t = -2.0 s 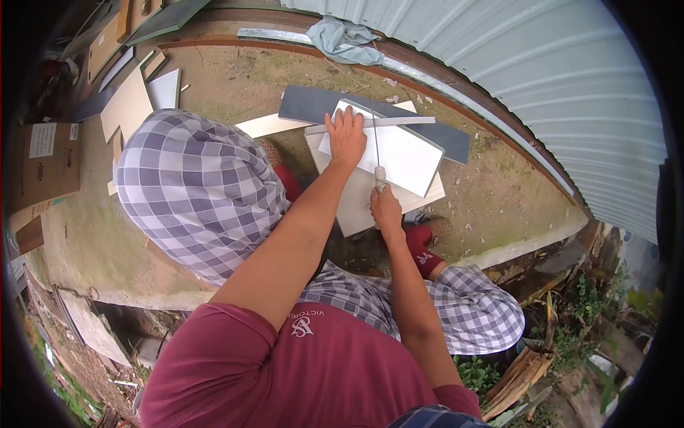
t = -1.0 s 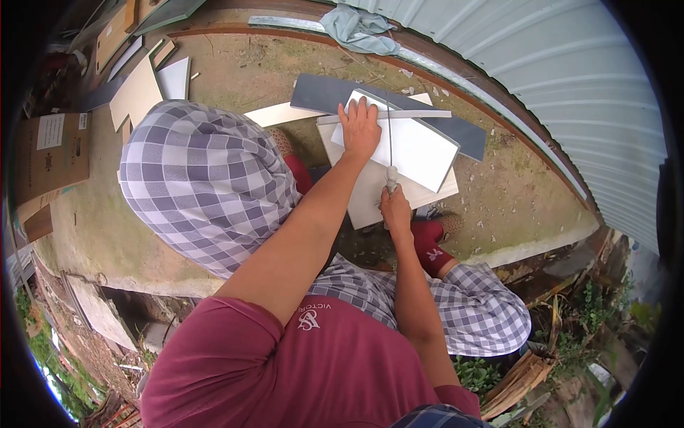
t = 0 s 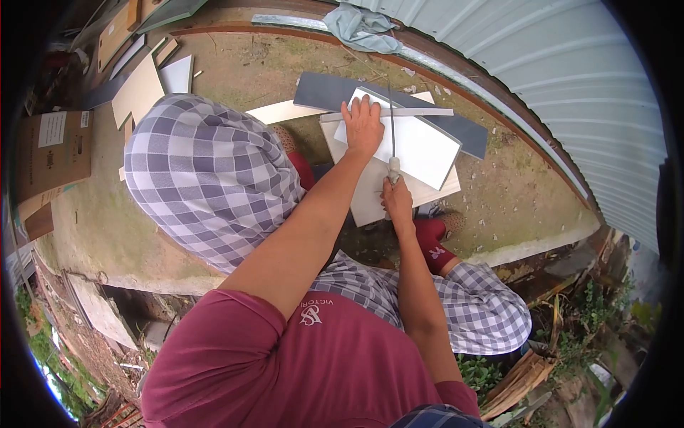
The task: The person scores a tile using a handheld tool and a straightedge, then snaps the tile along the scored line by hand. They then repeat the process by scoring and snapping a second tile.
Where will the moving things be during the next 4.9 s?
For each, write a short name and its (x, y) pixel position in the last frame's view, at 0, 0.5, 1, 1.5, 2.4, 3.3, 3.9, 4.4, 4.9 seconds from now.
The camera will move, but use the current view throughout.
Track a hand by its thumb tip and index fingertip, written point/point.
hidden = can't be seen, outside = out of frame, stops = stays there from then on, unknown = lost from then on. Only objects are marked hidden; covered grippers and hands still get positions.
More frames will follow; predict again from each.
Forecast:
small hand saw with pale handle: (393, 153) (396, 146) (392, 146) (416, 149) (407, 127) (411, 151) (414, 143) (400, 159) (395, 159)
long narrow grey strip: (387, 112) (387, 111) (387, 112) (377, 120) stops
left hand: (374, 120)/(374, 106) (375, 120)/(376, 107) (375, 121)/(376, 106) (381, 126)/(382, 107) (392, 128)/(392, 112) stops
right hand: (386, 180)/(390, 185) (392, 173)/(397, 177) (389, 171)/(393, 176) (403, 172)/(407, 179) (399, 153)/(403, 159) (402, 175)/(408, 179) (401, 169)/(403, 177) (393, 182)/(399, 185) (388, 180)/(396, 183)

